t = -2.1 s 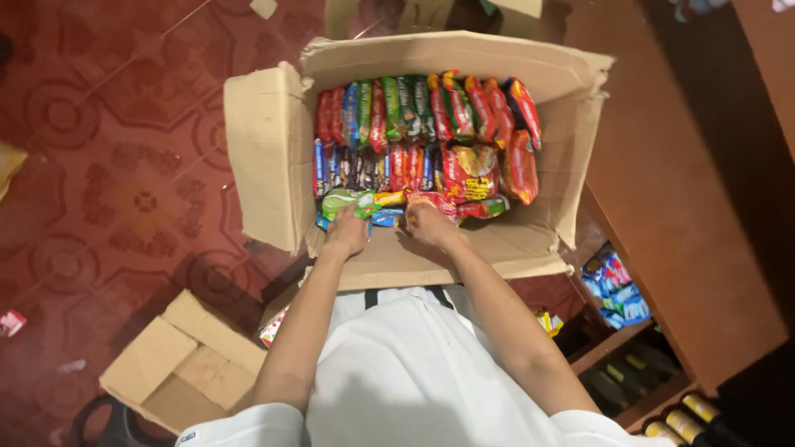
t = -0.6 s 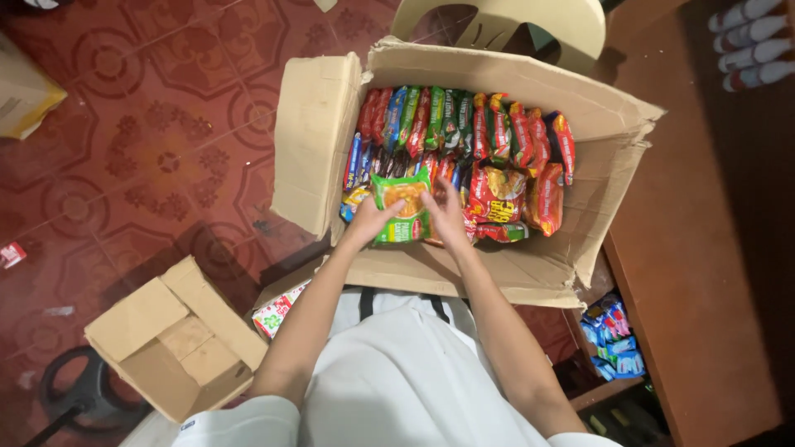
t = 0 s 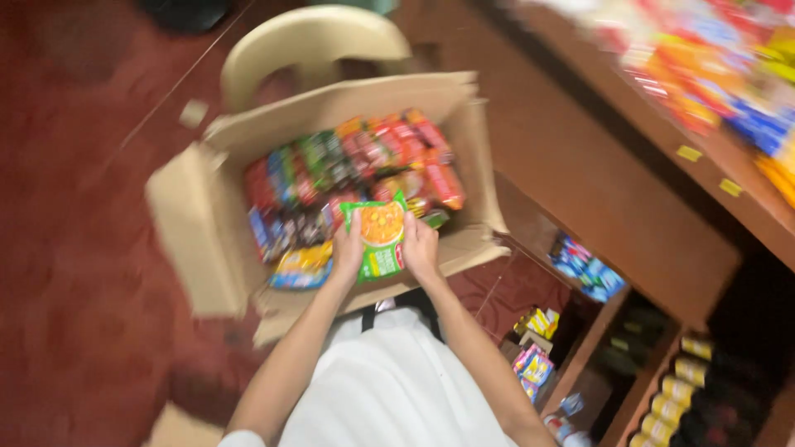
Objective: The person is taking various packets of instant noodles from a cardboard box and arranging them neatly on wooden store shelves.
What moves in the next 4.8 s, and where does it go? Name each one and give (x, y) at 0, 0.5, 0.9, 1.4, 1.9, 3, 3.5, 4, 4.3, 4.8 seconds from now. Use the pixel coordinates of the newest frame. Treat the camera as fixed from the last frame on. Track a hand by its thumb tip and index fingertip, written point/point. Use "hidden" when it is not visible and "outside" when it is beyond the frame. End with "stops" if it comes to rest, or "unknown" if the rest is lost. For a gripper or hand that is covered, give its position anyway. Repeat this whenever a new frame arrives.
green Pancit Canton noodle packet: (378, 237) (519, 275) (686, 377) outside outside outside outside outside outside outside
left hand: (354, 214)/(367, 219) (503, 232)/(500, 241) (643, 365)/(653, 333) (747, 416)/(765, 371) outside outside outside outside outside outside
right hand: (409, 214)/(402, 222) (561, 270)/(539, 266) (705, 383)/(675, 359) outside outside outside outside outside outside outside

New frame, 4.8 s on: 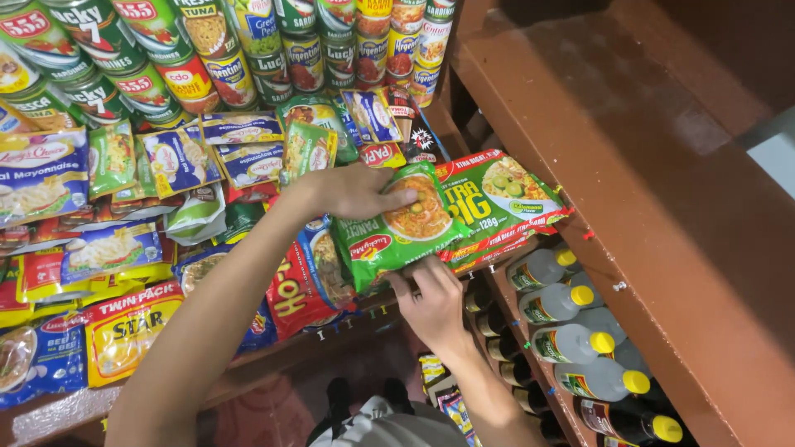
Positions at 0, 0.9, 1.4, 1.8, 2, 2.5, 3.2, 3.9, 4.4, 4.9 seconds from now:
green Pancit Canton noodle packet: (400, 225) (377, 229) (377, 229) hidden hidden hidden hidden hidden hidden hidden
left hand: (415, 198)/(384, 190) (323, 213)/(320, 175) outside outside outside outside outside outside outside outside
right hand: (390, 275)/(406, 279) (348, 352)/(367, 357) outside outside outside outside outside outside outside outside

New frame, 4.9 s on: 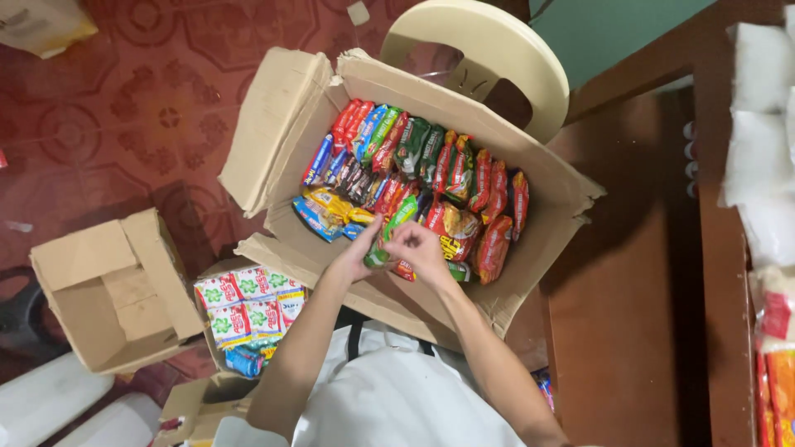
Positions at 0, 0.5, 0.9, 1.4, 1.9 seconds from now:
green Pancit Canton noodle packet: (393, 228) (383, 250) (393, 275) (379, 296) (405, 312)
left hand: (378, 216)/(399, 234) (383, 243)/(364, 221) (368, 255)/(375, 245) (348, 282)/(357, 269) (372, 304)/(379, 291)
right hand: (387, 248)/(398, 248) (412, 259)/(421, 241) (411, 271)/(404, 255) (394, 289)/(387, 273) (419, 303)/(409, 289)

